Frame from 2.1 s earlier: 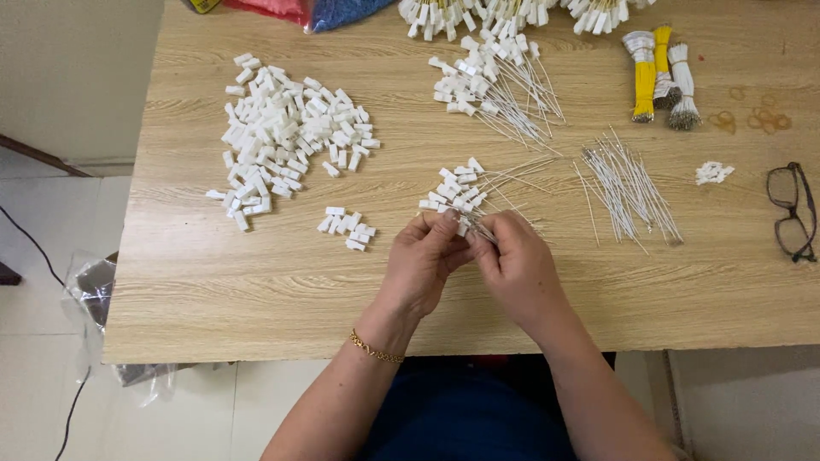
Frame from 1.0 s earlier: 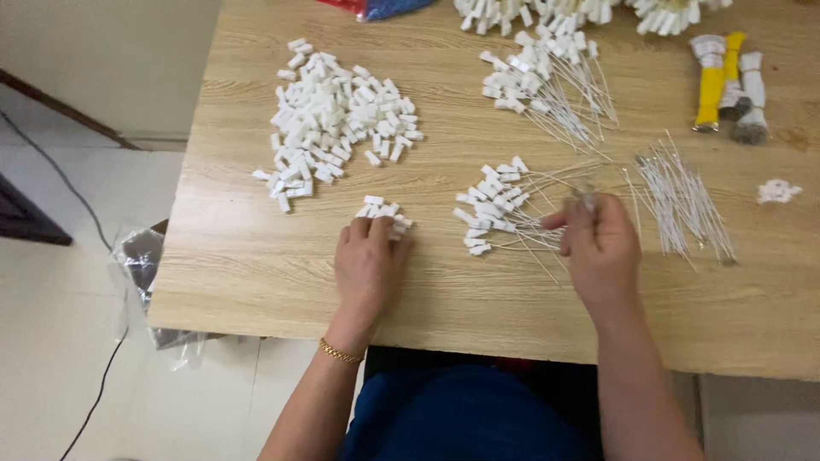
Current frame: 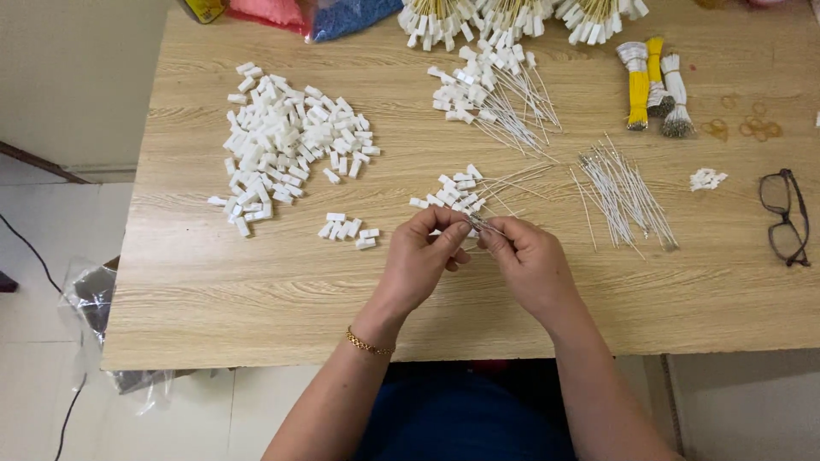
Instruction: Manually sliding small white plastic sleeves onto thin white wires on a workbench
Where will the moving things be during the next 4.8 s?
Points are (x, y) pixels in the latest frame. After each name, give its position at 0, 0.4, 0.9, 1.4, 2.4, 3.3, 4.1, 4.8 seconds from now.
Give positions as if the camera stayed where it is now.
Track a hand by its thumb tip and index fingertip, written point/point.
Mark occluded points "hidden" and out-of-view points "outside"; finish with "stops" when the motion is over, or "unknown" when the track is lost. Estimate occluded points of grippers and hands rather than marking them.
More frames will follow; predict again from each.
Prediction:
bunch of thin white wires: (491, 229) (495, 227) (508, 231) (494, 232) (491, 233) (530, 200) (501, 221) (493, 232)
left hand: (465, 226)/(466, 223) (470, 224)/(470, 226) (458, 214)/(456, 226) (453, 216)/(462, 223) (454, 232)/(464, 224) (424, 230)/(414, 198) (379, 234)/(378, 234) (451, 224)/(457, 218)
right hand: (483, 231)/(479, 233) (491, 224)/(482, 230) (485, 233)/(486, 233) (475, 239)/(476, 233) (479, 242)/(482, 237) (519, 201)/(507, 201) (496, 220)/(488, 224) (483, 225)/(479, 226)

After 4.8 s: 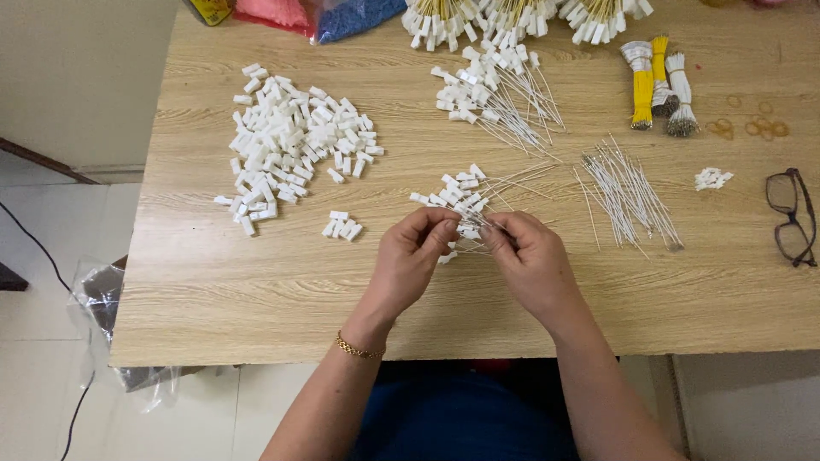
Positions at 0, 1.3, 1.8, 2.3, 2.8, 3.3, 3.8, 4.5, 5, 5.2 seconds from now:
bunch of thin white wires: (495, 230) (497, 231) (489, 235) (484, 235) (483, 234) (506, 202) (525, 209) (491, 235) stops
white plastic sleeve: hidden hidden hidden hidden hidden (378, 312) (425, 258) (457, 231) (451, 232) (446, 233)
left hand: (452, 223)/(459, 217) (454, 221)/(461, 218) (454, 224)/(455, 225) (455, 222)/(457, 224) (457, 223)/(457, 227) (396, 328)/(401, 291) (428, 258)/(426, 256) (445, 226)/(453, 217) (446, 232)/(448, 218) (449, 237)/(448, 222)
right hand: (484, 224)/(480, 225) (476, 238)/(480, 231) (473, 239)/(477, 235) (470, 240)/(470, 236) (477, 237)/(477, 236) (503, 200)/(493, 199) (504, 208)/(499, 203) (475, 234)/(472, 238) (477, 235)/(477, 242) (475, 237)/(476, 245)

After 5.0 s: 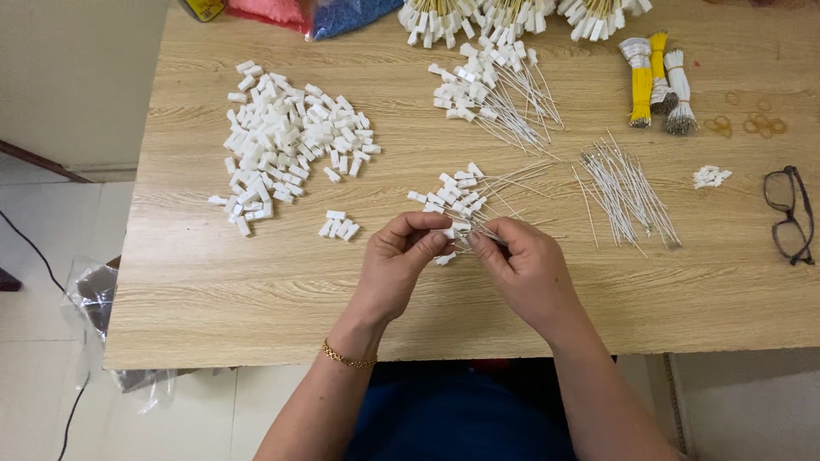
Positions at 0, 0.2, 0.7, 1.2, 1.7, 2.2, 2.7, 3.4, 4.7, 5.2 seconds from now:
bunch of thin white wires: (489, 234) (487, 237) (487, 233) (476, 228) (518, 200) (505, 214) (492, 224) (494, 228) (480, 234) (477, 228)
white plastic sleeve: (448, 233) (444, 235) (454, 235) (459, 228) (469, 238) (469, 238) hidden hidden hidden hidden
white plastic sleeve: hidden hidden hidden hidden hidden hidden (428, 216) (461, 223) (450, 222) (452, 219)
left hand: (444, 233)/(446, 219) (447, 239)/(446, 223) (448, 236)/(447, 225) (452, 234)/(451, 224) (431, 216)/(420, 195) (356, 238)/(353, 232) (423, 224)/(425, 209) (453, 223)/(456, 215) (439, 218)/(437, 214) (443, 215)/(440, 209)
right hand: (475, 236)/(475, 243) (473, 238)/(474, 247) (475, 232)/(473, 238) (467, 231)/(468, 236) (515, 201)/(507, 205) (492, 209)/(490, 212) (471, 223)/(469, 223) (470, 220)/(469, 221) (458, 230)/(462, 228) (461, 228)/(463, 230)

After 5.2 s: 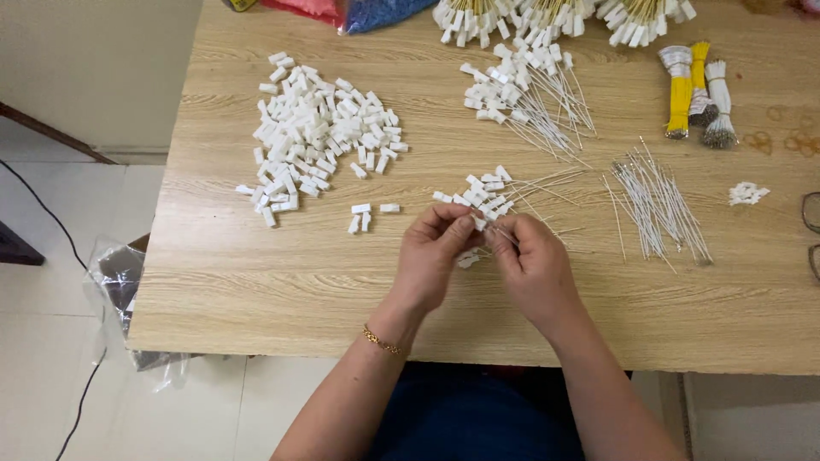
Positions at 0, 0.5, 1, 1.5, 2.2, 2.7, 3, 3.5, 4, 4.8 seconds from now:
bunch of thin white wires: (505, 234) (513, 207) (500, 232) (507, 235) (509, 235) (510, 233) (501, 239) (504, 237) (507, 236) (512, 234)
white plastic sleeve: (389, 207) (398, 214) (472, 223) (481, 230) (483, 229) (485, 228) (483, 228) (483, 229) (484, 229) (476, 218)
left hand: (470, 219)/(468, 213) (395, 218)/(394, 215) (471, 232)/(475, 209) (472, 223)/(477, 219) (473, 224)/(480, 222) (477, 224)/(481, 221) (474, 223)/(480, 223) (473, 222)/(478, 223) (474, 224)/(479, 225) (458, 213)/(469, 210)
right hand: (489, 233)/(490, 235) (507, 208)/(504, 208) (492, 228)/(485, 240) (489, 234)/(485, 231) (487, 231)/(488, 231) (493, 229)/(491, 227) (486, 241)/(484, 240) (491, 248)/(492, 230) (493, 236)/(491, 230) (500, 225)/(491, 230)

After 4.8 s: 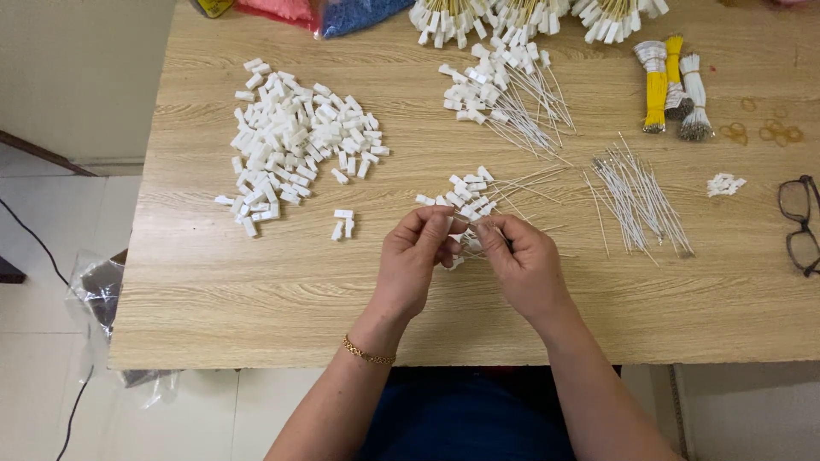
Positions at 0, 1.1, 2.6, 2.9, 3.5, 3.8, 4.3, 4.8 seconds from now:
bunch of thin white wires: (495, 234) (500, 237) (485, 235) (491, 228) (499, 209) (503, 222) (492, 237) (492, 240)
white plastic sleeve: (457, 220) (442, 212) (455, 216) (467, 215) hidden hidden hidden hidden
white plastic sleeve: (343, 214) (343, 214) (343, 214) (343, 214) (385, 215) (407, 215) (449, 216) (451, 219)
left hand: (441, 214)/(452, 211) (440, 217)/(436, 200) (445, 215)/(442, 206) (457, 214)/(453, 206) (358, 215)/(354, 210) (394, 206)/(396, 199) (432, 211)/(447, 204) (434, 211)/(448, 203)
right hand: (483, 226)/(473, 231) (473, 235)/(472, 232) (475, 231)/(478, 230) (477, 225)/(481, 227) (496, 210)/(485, 198) (488, 215)/(485, 210) (469, 233)/(471, 229) (472, 235)/(475, 234)

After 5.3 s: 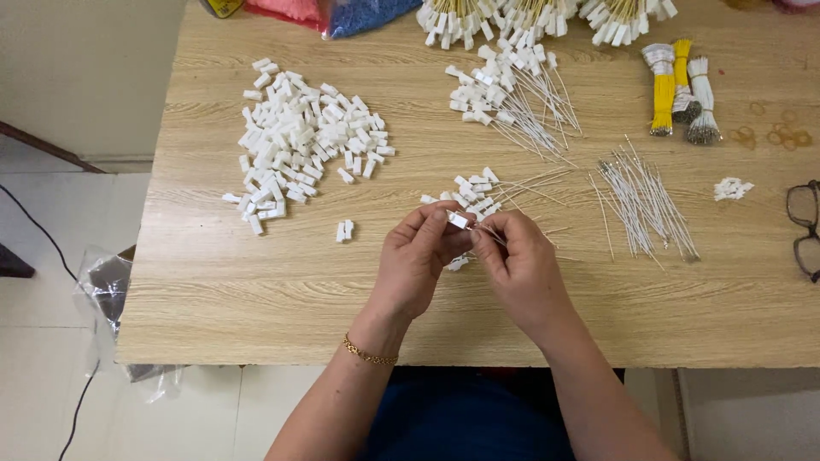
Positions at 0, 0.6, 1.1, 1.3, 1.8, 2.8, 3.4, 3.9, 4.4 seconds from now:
bunch of thin white wires: (495, 236) (486, 231) (503, 211) (496, 221) (504, 235) (492, 237) (497, 230) (496, 231) (493, 239)
white plastic sleeve: (348, 229) (348, 229) (353, 225) (372, 223) (473, 226) (470, 229) (479, 231) stops
left hand: (440, 212)/(454, 206) (446, 229)/(444, 213) (354, 232)/(348, 223) (374, 229)/(366, 221) (468, 230)/(478, 212) (462, 231)/(466, 237) (469, 233)/(474, 225) (461, 224)/(467, 215) (468, 230)/(471, 222)
right hand: (475, 232)/(482, 233) (473, 230)/(476, 234) (498, 217)/(497, 204) (488, 220)/(484, 226) (485, 234)/(482, 235) (470, 243)/(468, 237) (488, 231)/(483, 239) (488, 234)/(483, 242) (486, 243)/(477, 239)

